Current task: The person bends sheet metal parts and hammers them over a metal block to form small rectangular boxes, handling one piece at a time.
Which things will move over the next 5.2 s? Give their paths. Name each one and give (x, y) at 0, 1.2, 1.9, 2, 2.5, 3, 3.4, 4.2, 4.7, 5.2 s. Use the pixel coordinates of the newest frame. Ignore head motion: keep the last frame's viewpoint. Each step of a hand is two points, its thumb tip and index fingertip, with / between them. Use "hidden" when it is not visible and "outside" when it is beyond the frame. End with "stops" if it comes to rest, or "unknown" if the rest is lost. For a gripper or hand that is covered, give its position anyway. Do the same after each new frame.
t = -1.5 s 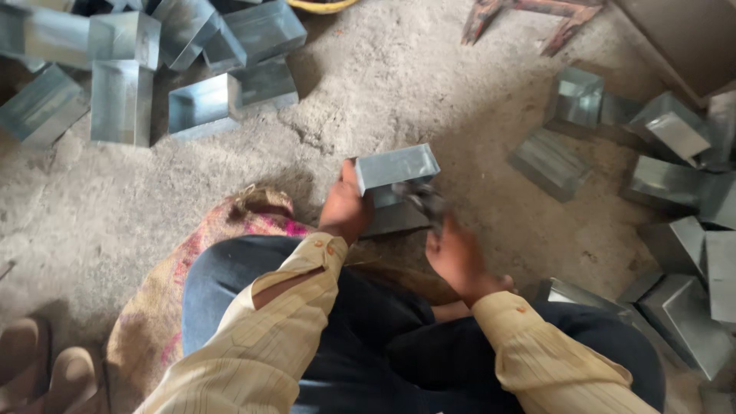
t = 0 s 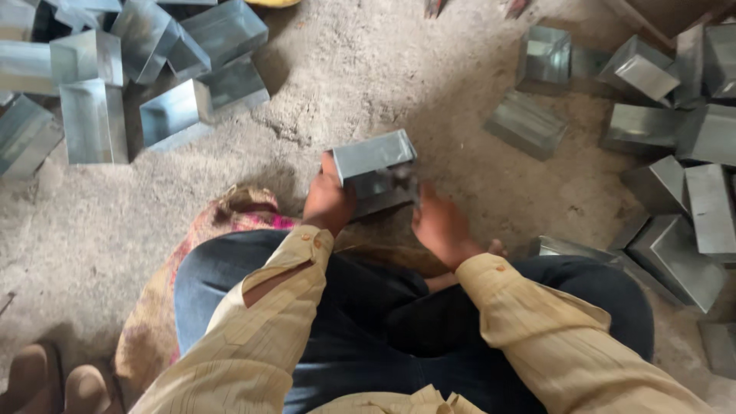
open rectangular sheet metal box: (375, 173) (338, 152) (341, 152) (339, 152) (342, 156) (365, 166) (361, 181) (340, 158) (384, 149) (370, 148)
ball-peen hammer: (412, 190) (478, 132) (476, 141) (431, 160) (488, 130) (419, 162) (459, 143) (421, 182) (404, 201) (390, 196)
left hand: (346, 181)/(334, 160) (311, 157)/(306, 154) (314, 157)/(308, 151) (315, 158)/(310, 151) (319, 158)/(310, 149) (339, 155)/(330, 148) (338, 173)/(339, 148) (297, 140)/(304, 103) (397, 140)/(394, 106) (381, 114)/(365, 91)
right hand: (417, 212)/(423, 197) (468, 155)/(474, 148) (467, 156)/(472, 149) (444, 175)/(450, 152) (472, 152)/(474, 149) (428, 187)/(429, 182) (462, 166)/(460, 161) (427, 195)/(423, 175) (410, 213)/(405, 194) (404, 209)/(401, 186)

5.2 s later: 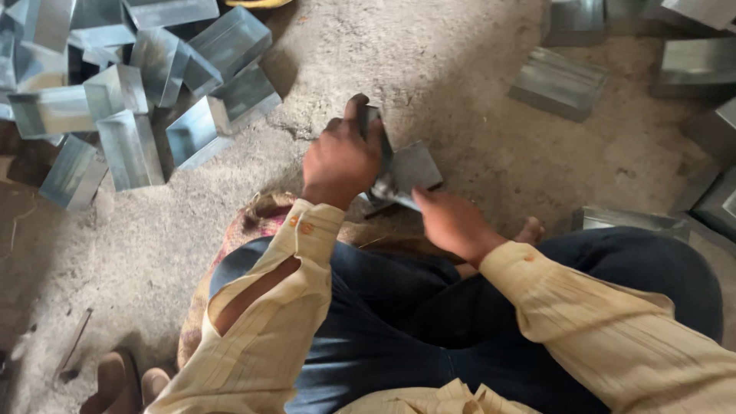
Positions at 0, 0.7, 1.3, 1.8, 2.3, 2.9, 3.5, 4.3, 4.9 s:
open rectangular sheet metal box: (373, 159) (370, 156) (359, 163) (360, 152) (358, 188) (386, 180) (396, 163) (373, 155) (369, 157)
ball-peen hammer: (406, 200) (405, 201) (399, 207) (402, 197) (550, 127) (451, 171) (459, 159) (493, 188) (475, 149)
left hand: (379, 122)/(362, 98) (370, 125)/(354, 107) (357, 130)/(339, 115) (354, 110)/(336, 95) (319, 191)/(306, 169) (350, 175)/(358, 184) (354, 162)/(361, 169) (400, 174)/(366, 122) (386, 151)/(369, 126)
right hand: (422, 213)/(416, 189) (421, 211)/(411, 197) (419, 221)/(409, 201) (421, 196)/(412, 184) (522, 142)/(529, 138) (438, 159)/(436, 168) (447, 149)/(440, 153) (470, 177)/(479, 187) (471, 166)/(468, 181)

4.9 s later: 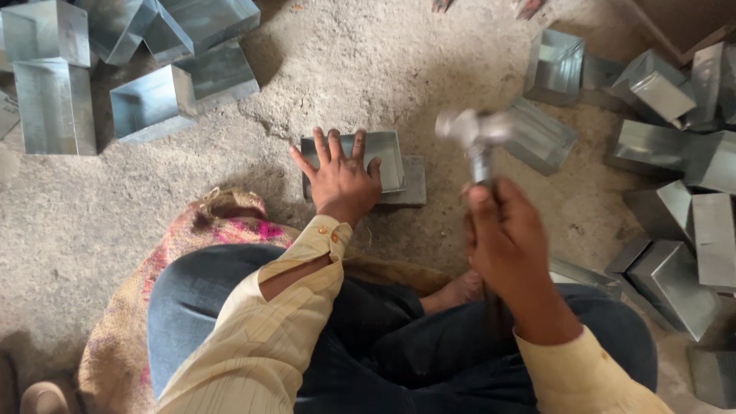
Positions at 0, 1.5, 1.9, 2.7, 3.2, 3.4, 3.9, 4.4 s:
open rectangular sheet metal box: (354, 163) (365, 189) (364, 190) (358, 191) (403, 178) (403, 175) (377, 172) (373, 170)
ball-peen hammer: (482, 175) (475, 195) (474, 192) (433, 189) (614, 193) (429, 187) (532, 150) (457, 176)
left hand: (374, 160)/(358, 131) (339, 188)/(332, 183) (340, 224)/(278, 185) (315, 171)/(306, 179) (357, 183)/(353, 161) (358, 177)/(353, 160) (337, 165)/(335, 148) (337, 162)/(332, 149)
right hand: (477, 192)/(467, 205) (463, 178)/(457, 188) (460, 179)/(455, 190) (427, 201)/(431, 206) (564, 233)/(568, 192) (427, 211)/(437, 213) (507, 178)/(504, 179) (455, 184)/(461, 199)

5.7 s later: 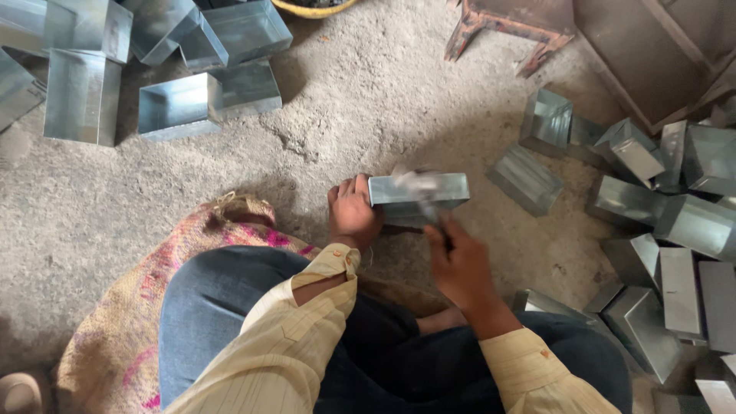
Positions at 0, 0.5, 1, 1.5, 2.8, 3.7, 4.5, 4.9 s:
open rectangular sheet metal box: (417, 199) (426, 196) (428, 196) (431, 189) (398, 198) (378, 189) stops
ball-peen hammer: (431, 214) (568, 194) (411, 198) (534, 192) (505, 207) (467, 208) (476, 202) (473, 200)
left hand: (375, 198)/(371, 182) (379, 200)/(377, 184) (382, 197)/(378, 179) (382, 196)/(381, 180) (355, 178)/(325, 171) (386, 227)/(367, 157) (380, 228)/(366, 158) (378, 226)/(366, 156)
right hand: (427, 227)/(434, 209) (529, 208)/(504, 205) (413, 217)/(421, 198) (521, 222)/(526, 178) (496, 215)/(488, 214) (458, 213)/(469, 210) (469, 208)/(482, 188) (466, 204)/(477, 182)

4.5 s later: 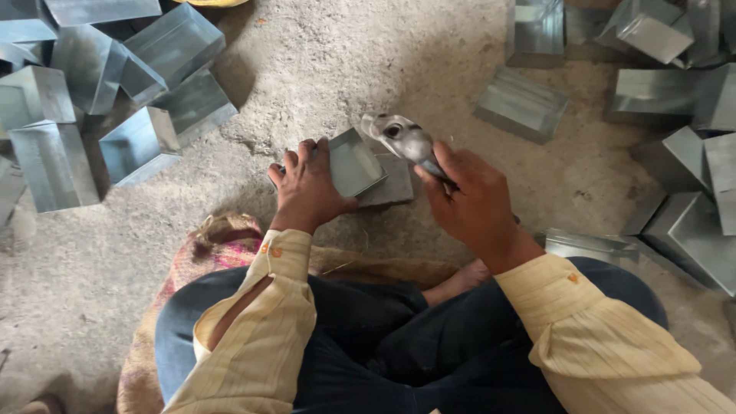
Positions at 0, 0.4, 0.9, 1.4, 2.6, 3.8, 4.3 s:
open rectangular sheet metal box: (342, 169) (341, 167) (336, 183) (321, 188) (321, 199) (344, 170) (337, 199)
ball-peen hammer: (431, 164) (427, 162) (463, 139) (412, 150) (395, 163) (434, 160) (497, 124)
left hand: (355, 209)/(320, 139) (352, 208)/(320, 137) (348, 171)/(298, 142) (330, 163)/(313, 163) (329, 178)/(292, 169) (360, 207)/(326, 138) (347, 176)/(307, 165)
right hand: (424, 173)/(434, 146) (421, 170)/(427, 141) (452, 150)/(464, 120) (408, 163)/(409, 134) (394, 175)/(394, 146) (420, 171)/(422, 151) (472, 132)/(477, 126)

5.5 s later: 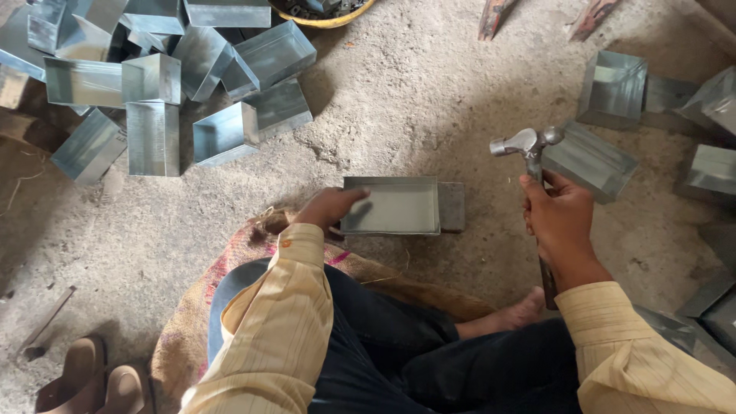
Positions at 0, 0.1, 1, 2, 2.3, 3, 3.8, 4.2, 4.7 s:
open rectangular sheet metal box: (391, 206) (388, 205) (401, 192) (401, 188) (390, 208) (384, 211) (396, 192) (393, 188) (406, 193)
ball-peen hammer: (535, 182) (531, 181) (511, 182) (482, 200) (523, 176) (528, 167) (547, 187) (540, 184) (529, 196)
left hand: (365, 190)/(348, 208) (364, 203)/(348, 212) (392, 182)/(387, 160) (400, 228)/(391, 154) (402, 220)/(371, 154) (402, 214)/(372, 158) (415, 213)/(411, 159) (410, 204)/(407, 157) (394, 223)/(429, 178)
right hand: (523, 177)/(525, 171) (521, 178)/(523, 171) (504, 188)/(505, 181) (467, 201)/(476, 194) (507, 180)/(515, 180) (515, 177)/(519, 175) (539, 175)/(532, 177) (529, 184)/(519, 186) (517, 184)/(512, 186)

